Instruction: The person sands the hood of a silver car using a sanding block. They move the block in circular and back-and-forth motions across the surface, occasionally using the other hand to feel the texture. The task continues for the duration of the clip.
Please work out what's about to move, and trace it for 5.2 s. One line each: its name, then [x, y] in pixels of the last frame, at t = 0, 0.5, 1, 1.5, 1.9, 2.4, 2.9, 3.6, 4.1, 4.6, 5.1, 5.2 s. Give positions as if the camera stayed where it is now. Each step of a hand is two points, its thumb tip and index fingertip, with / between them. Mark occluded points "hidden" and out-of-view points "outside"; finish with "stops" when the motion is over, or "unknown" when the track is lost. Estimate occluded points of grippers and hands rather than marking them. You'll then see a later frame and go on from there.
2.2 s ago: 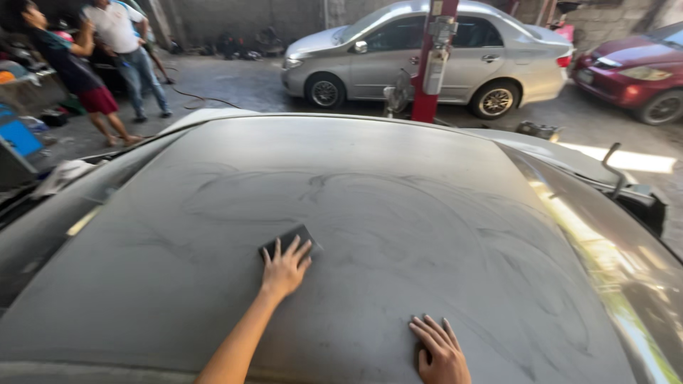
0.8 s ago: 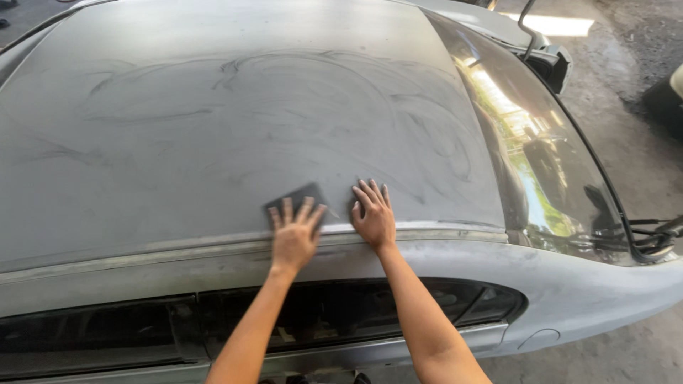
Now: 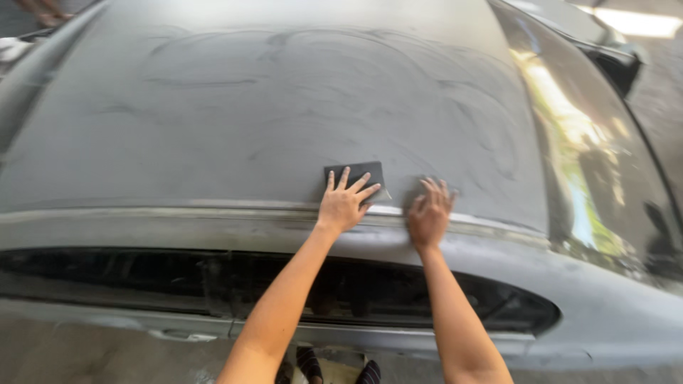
dark gray sanding block: [354, 182] [318, 198] [214, 173] [247, 168] [343, 191] [372, 192] [371, 199] [384, 193] [375, 196] [419, 195] [514, 208] [417, 194]
left hand: [369, 202]/[374, 181] [333, 223]/[342, 203] [252, 183]/[248, 166] [280, 179]/[281, 164] [364, 210]/[358, 194] [364, 215]/[368, 192] [337, 204]/[344, 185] [335, 214]/[345, 196] [336, 210]/[346, 194] [334, 212]/[344, 201] stops
right hand: [419, 194]/[421, 178] [419, 201]/[420, 188] [429, 201]/[427, 190] [428, 200]/[426, 188] [407, 203]/[413, 179] [378, 216]/[366, 184] [358, 226]/[349, 197] [379, 224]/[378, 196] [372, 219]/[371, 197] [412, 217]/[409, 196] [487, 212]/[494, 194] [413, 213]/[409, 192]

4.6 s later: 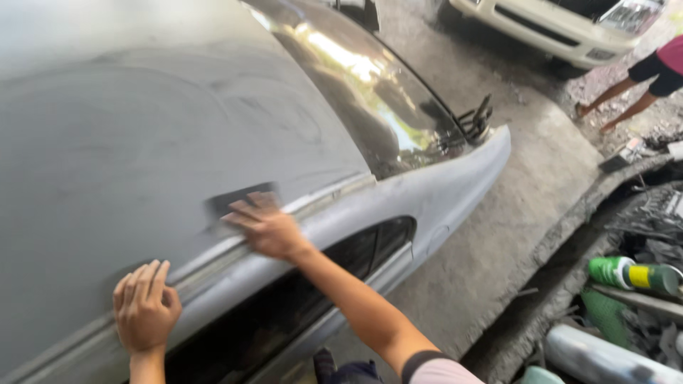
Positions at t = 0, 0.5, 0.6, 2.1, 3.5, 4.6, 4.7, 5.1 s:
dark gray sanding block: [243, 207] [329, 169] [242, 206] [335, 147] [299, 183] [214, 194] [268, 153] [207, 201]
left hand: [160, 282]/[165, 263] [158, 283]/[163, 265] [155, 284]/[161, 265] [160, 287]/[165, 268] [151, 290]/[153, 272] [156, 282]/[158, 261] stops
right hand: [250, 230]/[235, 213] [312, 185]/[307, 166] [249, 226]/[234, 209] [319, 158]/[315, 142] [278, 186]/[274, 167] [239, 209]/[212, 197] [275, 170]/[256, 155] [228, 219]/[202, 201]

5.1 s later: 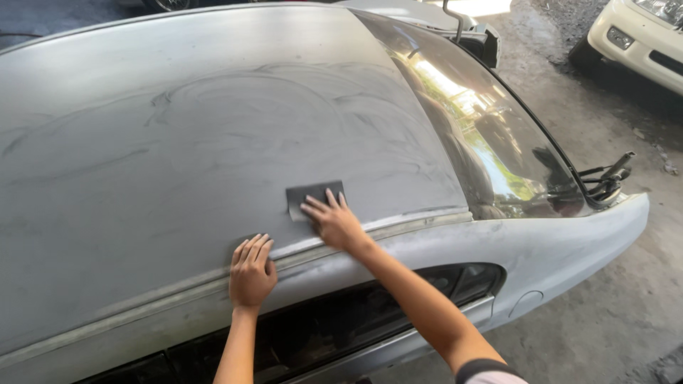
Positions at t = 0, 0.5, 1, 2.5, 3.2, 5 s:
dark gray sanding block: [316, 199] [384, 202] [410, 178] [313, 193] [325, 180] [396, 194]
left hand: [266, 257]/[269, 240] [261, 259]/[265, 244] [264, 258]/[266, 242] [259, 258]/[261, 245] [260, 242]/[262, 229] unknown
right hand: [329, 218]/[312, 198] [381, 214]/[376, 192] [385, 181]/[392, 161] [307, 216]/[305, 194] [304, 194]/[304, 169] [375, 208]/[374, 186]

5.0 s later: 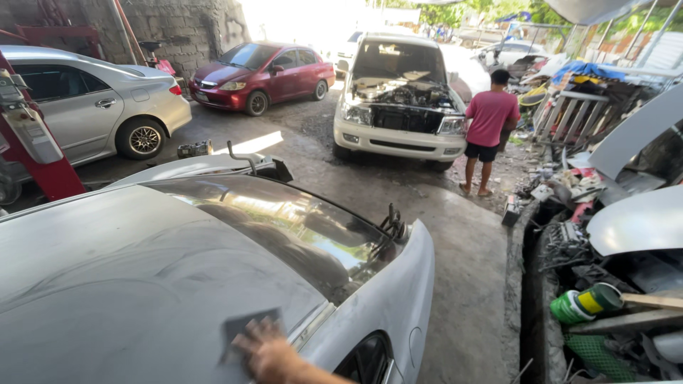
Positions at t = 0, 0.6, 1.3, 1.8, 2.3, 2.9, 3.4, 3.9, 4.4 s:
dark gray sanding block: [253, 333] [221, 351] [178, 375] [172, 369] outside outside outside outside outside
right hand: [239, 360]/[228, 338] [234, 357]/[213, 341] outside outside/[163, 382] outside outside outside outside outside

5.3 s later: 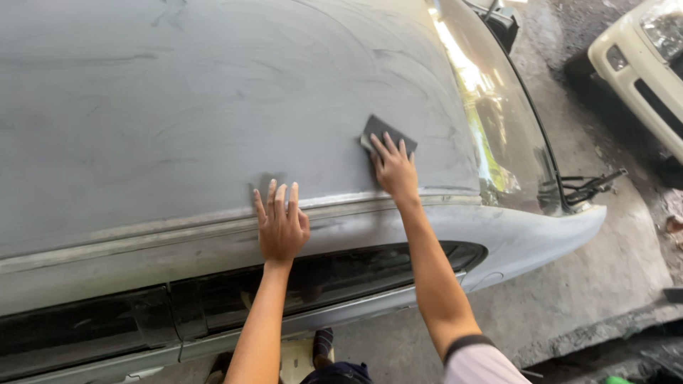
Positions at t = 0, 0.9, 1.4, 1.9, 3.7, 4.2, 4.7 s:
dark gray sanding block: [388, 140] [423, 152] [454, 146] [448, 129] [418, 146] hidden hidden
left hand: [295, 208]/[293, 184] [371, 214]/[378, 193] [369, 224]/[377, 203] [367, 223]/[375, 206] [362, 227]/[366, 207] stops
right hand: [361, 155]/[361, 135] [416, 172]/[417, 154] [437, 161]/[440, 144] [433, 141]/[431, 126] [388, 131]/[385, 118] unknown

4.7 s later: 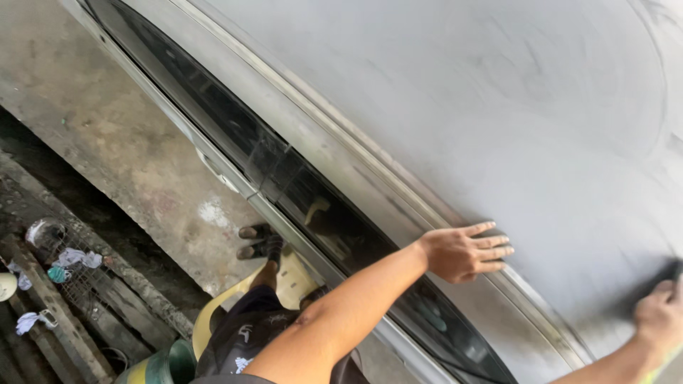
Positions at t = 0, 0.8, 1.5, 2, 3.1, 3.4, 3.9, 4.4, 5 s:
dark gray sanding block: hidden [569, 255] [678, 327] outside [599, 312] [629, 362] [619, 295] [654, 287] [634, 343]

